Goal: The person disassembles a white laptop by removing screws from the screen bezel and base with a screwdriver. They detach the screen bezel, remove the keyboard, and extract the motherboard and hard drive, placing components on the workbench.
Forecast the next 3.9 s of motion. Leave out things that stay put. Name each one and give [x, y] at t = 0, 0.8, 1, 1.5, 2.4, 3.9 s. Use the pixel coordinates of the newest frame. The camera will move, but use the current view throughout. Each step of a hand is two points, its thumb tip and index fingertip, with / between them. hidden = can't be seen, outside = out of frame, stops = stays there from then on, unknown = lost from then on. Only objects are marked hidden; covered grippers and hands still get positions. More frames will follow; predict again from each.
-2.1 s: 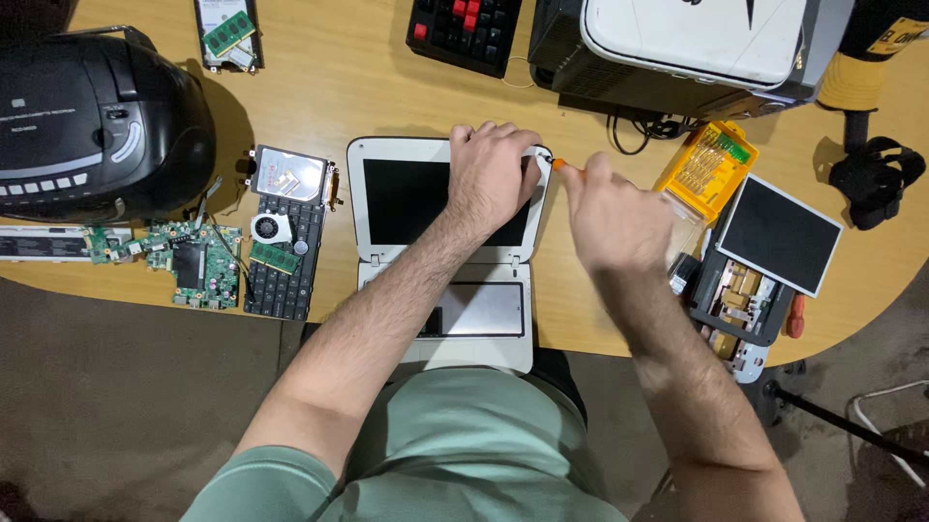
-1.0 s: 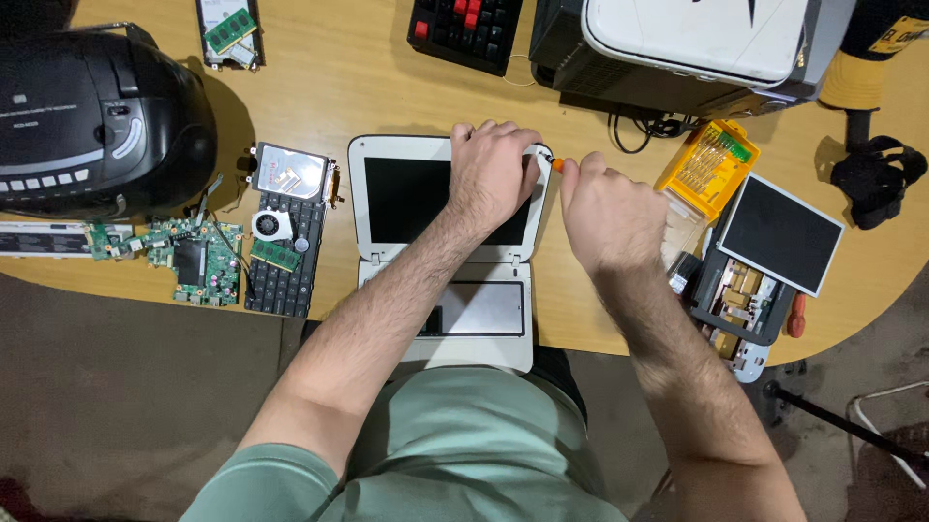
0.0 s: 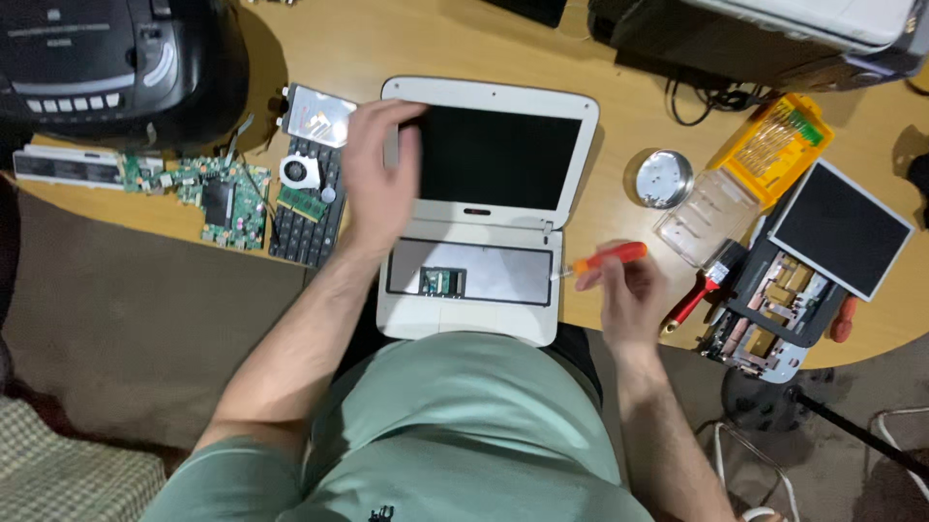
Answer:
orange-red screwdriver: [601, 261] [555, 262] [556, 263] [566, 289] [569, 301] [448, 209]
left hand: [408, 129]/[421, 108] [481, 244]/[474, 241] [487, 260]/[481, 261] [502, 303]/[501, 313] [500, 303]/[505, 312] [409, 214]/[387, 168]
right hand: [605, 254]/[594, 253] [543, 260]/[555, 254] [539, 265]/[555, 256] [552, 285]/[570, 278] [540, 301]/[568, 292] [425, 219]/[442, 200]

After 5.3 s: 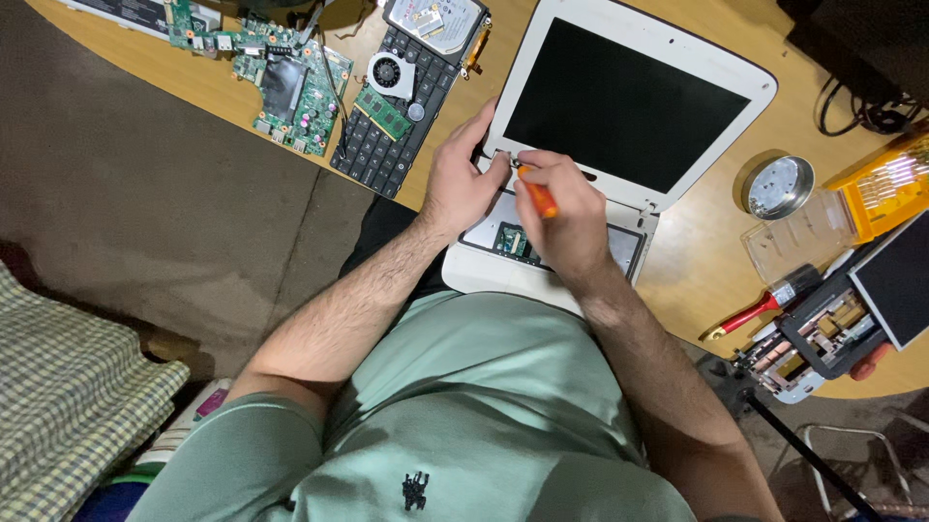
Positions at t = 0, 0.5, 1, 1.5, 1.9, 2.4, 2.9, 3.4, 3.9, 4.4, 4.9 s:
white laptop: [588, 177] [584, 170] [587, 163] [570, 168] stops
orange-red screwdriver: [536, 190] [523, 184] [532, 213] [525, 226] [517, 232] [513, 230] [514, 231] [514, 232] [517, 231] [515, 228] [508, 222]
left hand: [505, 156]/[498, 97] [509, 166]/[497, 110] [507, 185]/[487, 149] [494, 204]/[474, 187] stops
right hand: [516, 178]/[521, 174] [514, 178]/[534, 187] [535, 228]/[549, 227] [531, 244]/[540, 239] [519, 248]/[527, 238] [509, 236]/[536, 248] [506, 240]/[535, 254] [513, 247]/[533, 251] [510, 239]/[539, 246] [513, 237]/[531, 251] [505, 226]/[526, 239]

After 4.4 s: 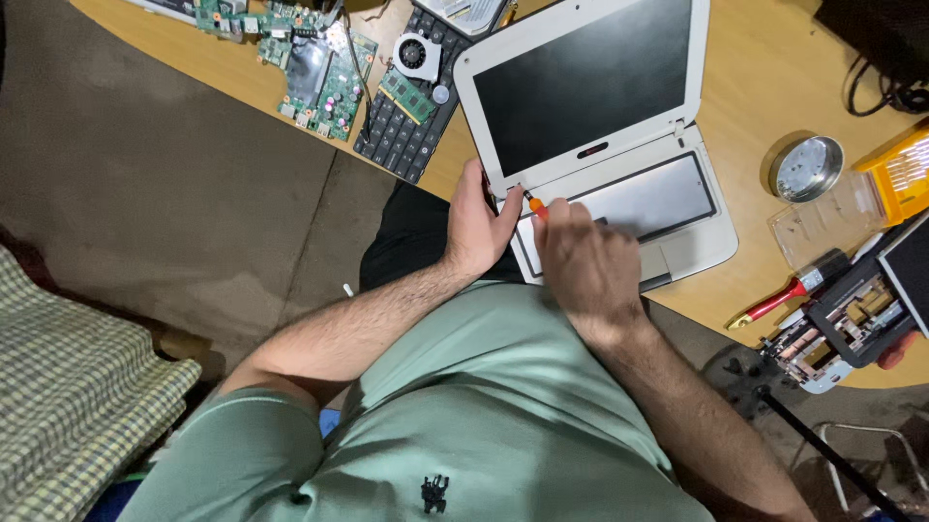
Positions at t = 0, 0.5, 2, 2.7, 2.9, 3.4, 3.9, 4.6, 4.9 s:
white laptop: [592, 151] [592, 149] [584, 143] [597, 133] [612, 134] [603, 134] [593, 146] [620, 174] [618, 174]
orange-red screwdriver: [540, 209] [535, 202] [688, 237] [815, 139] [787, 94] [790, 76] [718, 168] [587, 218] [559, 218]
left hand: [518, 192]/[496, 170] [518, 189]/[498, 172] [505, 187]/[487, 141] [524, 169]/[496, 106] [540, 165]/[500, 93] [530, 168]/[495, 107] [512, 183]/[498, 155] [530, 213]/[521, 226] [491, 199]/[484, 172]
right hand: [538, 218]/[557, 233] [532, 205]/[554, 219] [686, 233]/[686, 234] [810, 149]/[817, 126] [779, 101]/[796, 88] [777, 77]/[792, 74] [715, 173]/[721, 155] [584, 220]/[574, 200] [552, 222]/[551, 201]

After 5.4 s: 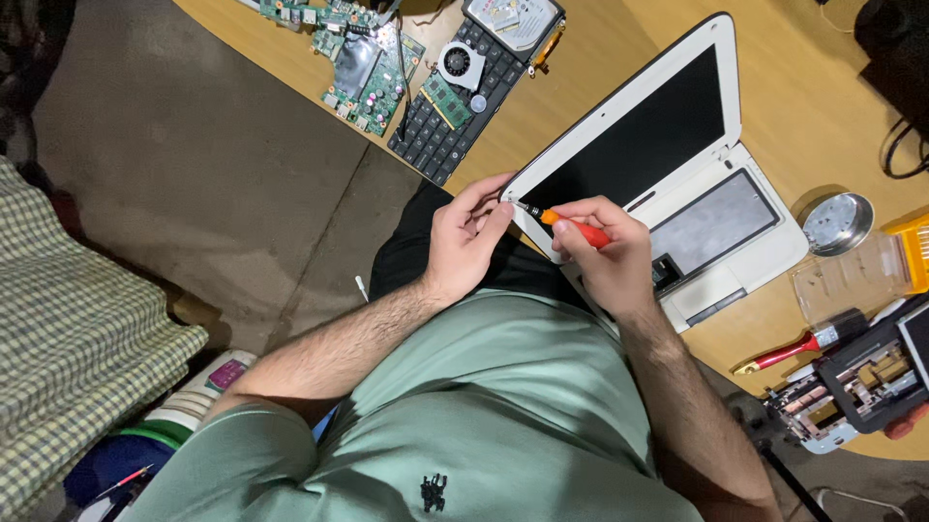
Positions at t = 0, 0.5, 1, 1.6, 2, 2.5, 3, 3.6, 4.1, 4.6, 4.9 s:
orange-red screwdriver: [563, 223] [563, 220] [565, 219] [565, 219] [565, 229] [563, 227] [548, 222] [542, 224] [549, 232] stops
right hand: [556, 226]/[553, 210] [555, 220]/[553, 207] [557, 220]/[552, 208] [558, 220]/[555, 206] [560, 230]/[564, 214] [553, 227]/[562, 208] [551, 225]/[554, 217] [541, 230]/[567, 234] [562, 256]/[565, 232] [555, 245]/[580, 229] [550, 242]/[576, 230]

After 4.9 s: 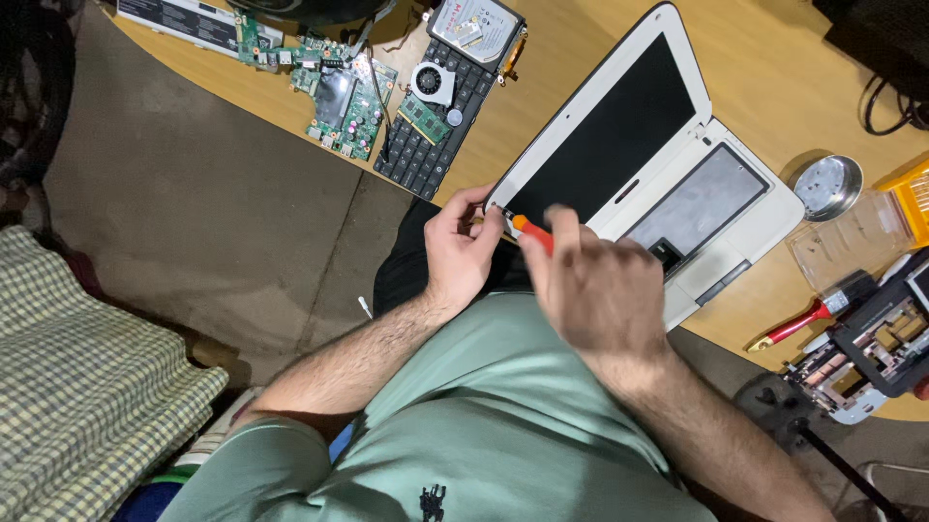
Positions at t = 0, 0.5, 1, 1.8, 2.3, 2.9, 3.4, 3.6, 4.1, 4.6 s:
right hand: [531, 241]/[557, 227] [534, 245]/[567, 243] [530, 256]/[556, 239] [528, 257]/[552, 235] [532, 256]/[549, 226] [530, 252]/[553, 241] [528, 252]/[554, 241] [528, 251]/[549, 238] [527, 258]/[551, 249] [537, 249]/[559, 241]

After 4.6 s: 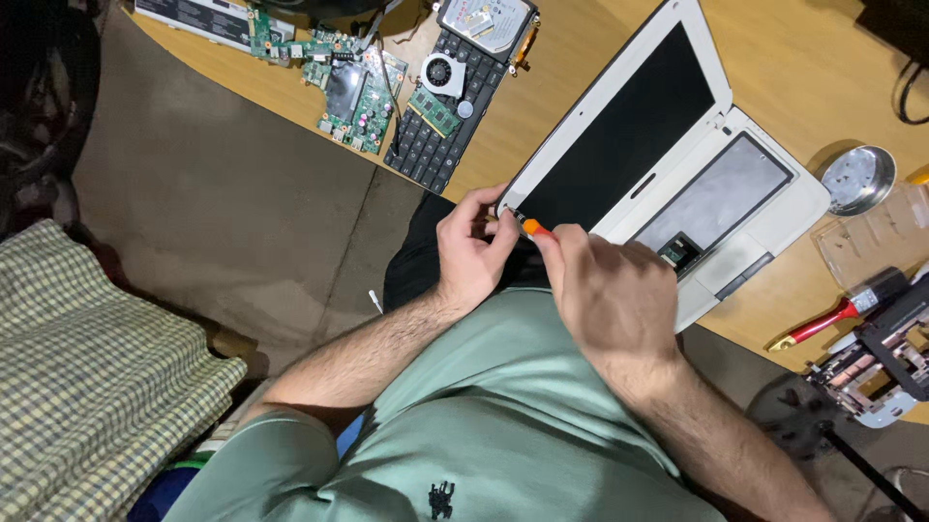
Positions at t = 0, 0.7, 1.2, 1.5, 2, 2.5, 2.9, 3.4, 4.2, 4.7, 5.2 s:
white laptop: [649, 184] [648, 184] [647, 187] [648, 188] [658, 188] [660, 173] [666, 116] [680, 98] [681, 140] stops
orange-red screwdriver: [537, 231] [538, 236] [537, 242] [539, 242] [689, 250] [775, 287] [715, 263] [779, 236] [725, 278] stops
left hand: [505, 213]/[506, 188] [504, 215]/[505, 188] [508, 218]/[507, 192] [508, 217]/[507, 191] [503, 213]/[503, 191] [548, 220]/[547, 224] [555, 101]/[545, 62] [569, 136]/[545, 78] [555, 177]/[555, 134] [579, 232]/[581, 217] [583, 223]/[587, 217]
right hand: [547, 243]/[570, 235] [537, 239]/[550, 230] [530, 243]/[544, 233] [531, 242]/[547, 231] [682, 257]/[689, 226] [730, 272]/[756, 287] [666, 258]/[690, 265] [735, 222]/[758, 240] [669, 277]/[705, 290] stops

